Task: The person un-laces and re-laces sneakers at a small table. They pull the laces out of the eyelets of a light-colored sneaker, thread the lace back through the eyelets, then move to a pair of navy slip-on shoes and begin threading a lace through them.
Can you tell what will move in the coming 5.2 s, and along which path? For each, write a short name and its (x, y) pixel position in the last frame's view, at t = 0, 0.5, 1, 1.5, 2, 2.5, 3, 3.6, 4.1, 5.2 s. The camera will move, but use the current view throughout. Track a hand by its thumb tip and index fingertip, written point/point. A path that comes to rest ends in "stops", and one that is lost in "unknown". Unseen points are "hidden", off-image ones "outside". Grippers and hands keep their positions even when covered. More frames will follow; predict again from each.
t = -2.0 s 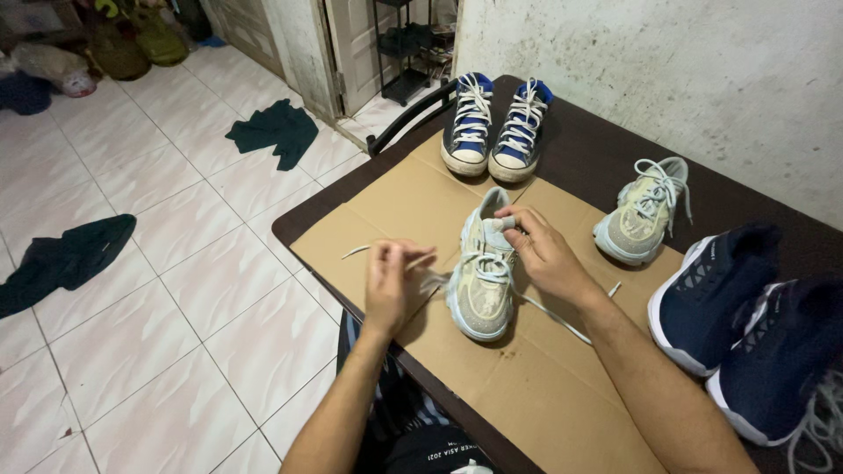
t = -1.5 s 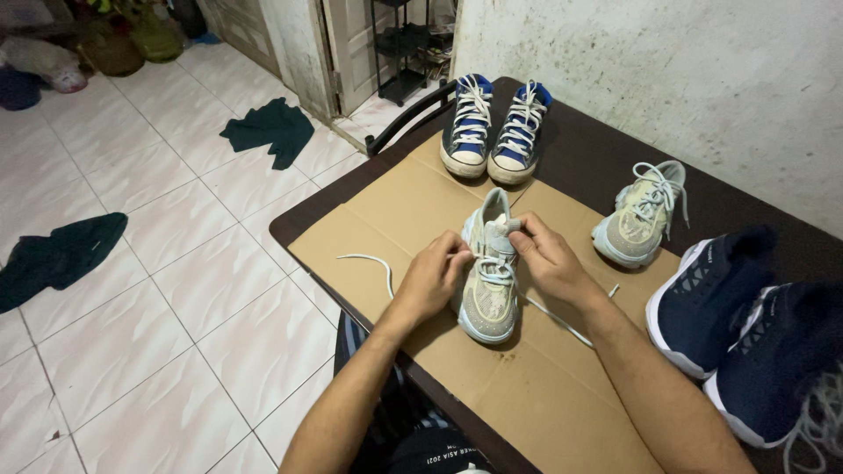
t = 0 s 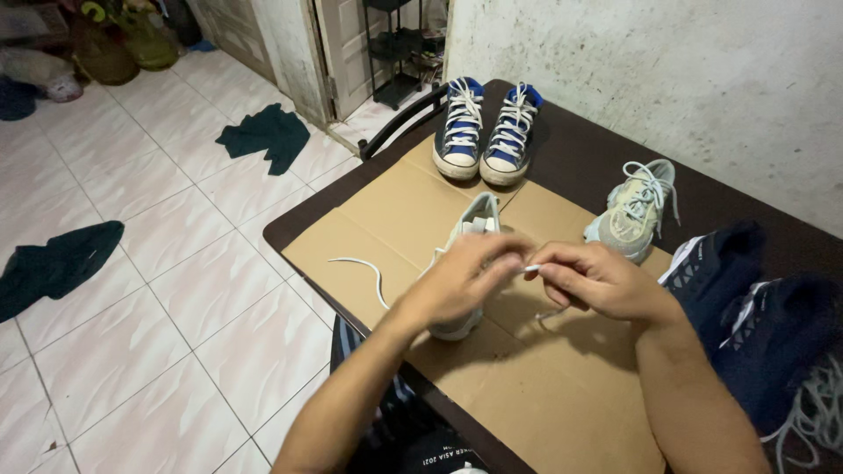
cream and pale blue sneaker: (470, 232) (470, 232) (470, 232) (465, 272) stops
pale blue shoelace: (531, 269) (473, 270) (484, 259) (470, 272) (472, 278) (471, 278) (470, 276) (476, 270) stops
left hand: (516, 262)/(523, 246) (413, 273)/(406, 285) (492, 286)/(490, 259) (467, 269)/(472, 251) (469, 266)/(472, 253) (472, 265)/(474, 259) (475, 262)/(476, 258) (483, 294)/(473, 262) (455, 236)/(468, 224) (465, 228)/(464, 229)
right hand: (550, 272)/(537, 281) (567, 252)/(553, 246) (489, 264)/(482, 266) (486, 266)/(477, 248) (492, 263)/(487, 257) (491, 262)/(486, 255) (490, 259)/(492, 246) (530, 260)/(532, 256) (526, 275)/(526, 267) (491, 276)/(502, 278)

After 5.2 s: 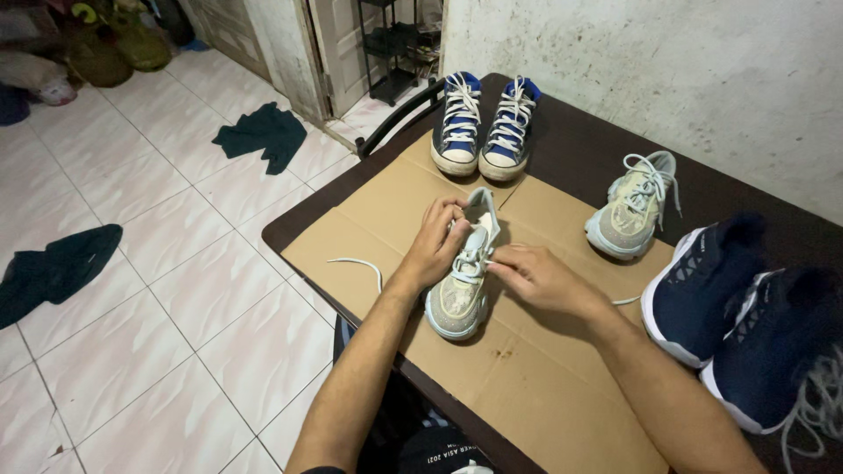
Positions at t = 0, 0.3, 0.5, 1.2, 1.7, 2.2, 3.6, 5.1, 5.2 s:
cream and pale blue sneaker: (464, 271) (468, 272) (468, 275) (482, 275) (482, 275) (486, 273) (510, 281) (506, 278) (502, 277)
pale blue shoelace: (472, 265) (480, 265) (482, 263) (488, 265) (491, 263) (494, 263) (517, 254) (514, 264) (504, 258)
left hand: (466, 224)/(464, 225) (470, 225)/(467, 225) (487, 227)/(478, 223) (494, 223)/(496, 207) (492, 224)/(497, 208) (497, 224)/(499, 207) (491, 230)/(484, 215) (479, 265)/(467, 249) (477, 264)/(462, 255)
right hand: (492, 271)/(503, 273) (548, 277)/(564, 286) (521, 269)/(526, 277) (517, 263)/(517, 259) (522, 267)/(529, 272) (530, 275)/(533, 270) (629, 176)/(614, 172) (534, 259)/(525, 260) (528, 259)/(520, 259)

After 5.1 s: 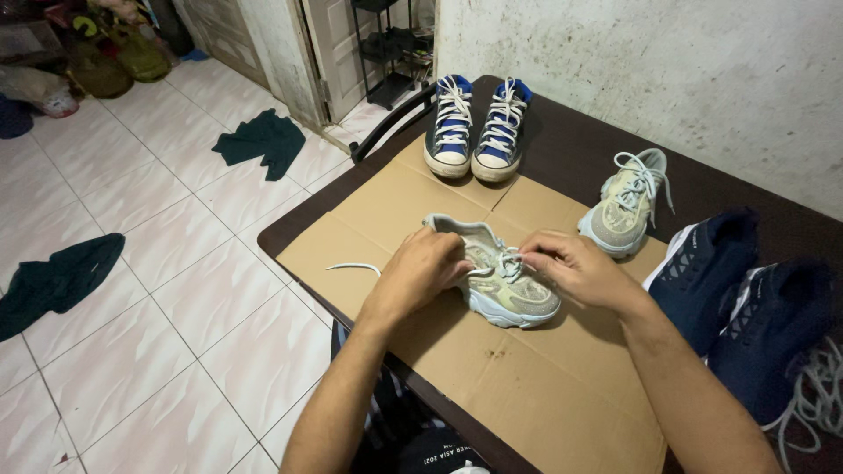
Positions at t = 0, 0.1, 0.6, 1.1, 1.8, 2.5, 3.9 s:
cream and pale blue sneaker: (501, 279) (497, 278) (481, 273) stops
pale blue shoelace: (508, 265) (499, 259) (489, 262) (483, 264) (477, 260) stops
left hand: (473, 267)/(461, 251) (471, 265)/(457, 257) (471, 276)/(457, 253) (470, 276)/(457, 254) (413, 256)/(405, 248) (417, 252)/(414, 248) (462, 278)/(441, 243)
right hand: (528, 259)/(520, 260) (522, 259)/(515, 259) (510, 273)/(513, 266) (499, 271)/(500, 265) (513, 258)/(512, 251) (524, 248)/(526, 237) (485, 280)/(509, 218)

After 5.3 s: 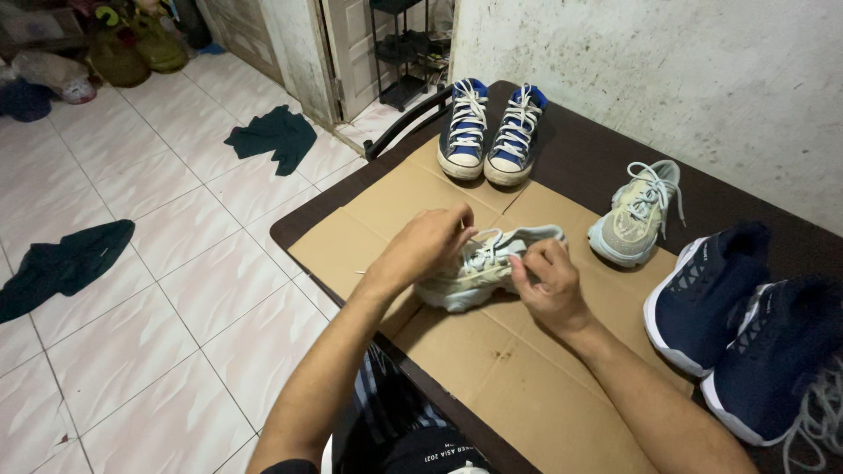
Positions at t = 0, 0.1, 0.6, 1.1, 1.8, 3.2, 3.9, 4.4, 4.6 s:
cream and pale blue sneaker: (485, 269) (485, 265) (487, 262) (489, 260) (492, 252) (492, 259) (499, 262) (503, 261) (506, 260)
left hand: (477, 230)/(469, 219) (467, 226)/(462, 221) (477, 230)/(495, 226) (444, 237)/(440, 228) (487, 279)/(488, 266) (493, 254)/(490, 237) (465, 254)/(463, 241) (474, 258)/(455, 225) (482, 272)/(460, 227)
right hand: (510, 262)/(523, 266) (512, 261)/(522, 264) (527, 245)/(521, 242) (526, 259)/(524, 260) (520, 271)/(519, 264) (506, 257)/(502, 244) (554, 255)/(547, 248) (563, 260)/(570, 244) (552, 278)/(558, 249)

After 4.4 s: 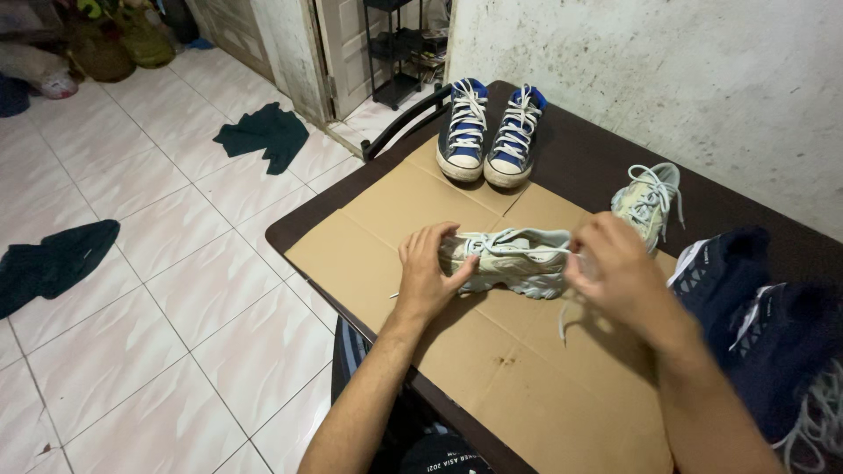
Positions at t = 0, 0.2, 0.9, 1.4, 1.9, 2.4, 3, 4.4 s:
cream and pale blue sneaker: (503, 263) (506, 262) (494, 287) (488, 297) (511, 304) (519, 304) stops
pale blue shoelace: (493, 245) (493, 245) (504, 272) (519, 267) (535, 275) (537, 275) (537, 269) (526, 278)
left hand: (474, 260)/(455, 227) (482, 274)/(460, 229) (494, 292)/(462, 236) (520, 245)/(531, 222) (524, 260)/(528, 251) (518, 238)/(529, 227) (506, 238)/(525, 236) (507, 269)/(510, 255)
right hand: (564, 262)/(571, 247) (553, 281)/(559, 251) (529, 260)/(524, 243) (603, 233)/(601, 226) (622, 193)/(607, 182) (591, 240)/(567, 223) (585, 261)/(564, 253) (529, 270)/(528, 261)

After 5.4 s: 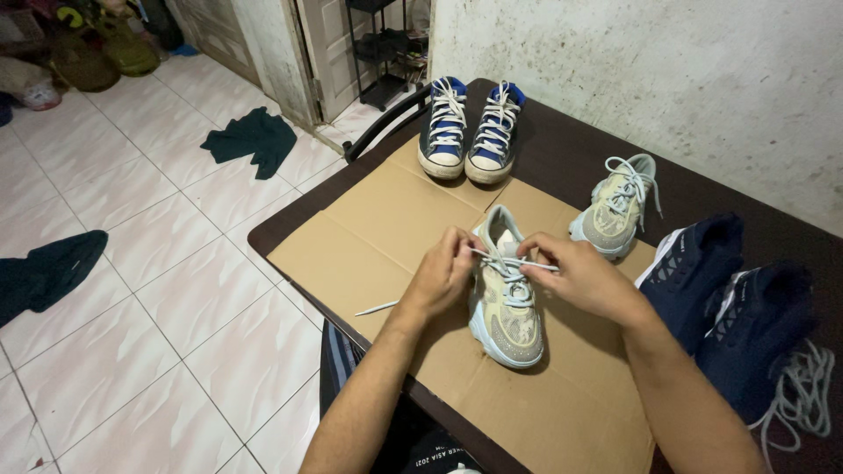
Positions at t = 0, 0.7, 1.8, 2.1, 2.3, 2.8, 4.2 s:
pale blue shoelace: (510, 267) (508, 264) (513, 267) (505, 263) (474, 264) (511, 266) (500, 269)
left hand: (468, 243)/(473, 244) (419, 226)/(428, 234) (490, 265)/(486, 256) (429, 230)/(443, 232) (397, 220)/(409, 224) (482, 259)/(479, 250) (478, 263)/(479, 250)
right hand: (524, 272)/(519, 254) (565, 266)/(547, 242) (537, 256)/(522, 245) (535, 256)/(520, 239) (530, 254)/(514, 239) (528, 236)/(509, 235) (516, 247)/(504, 252)

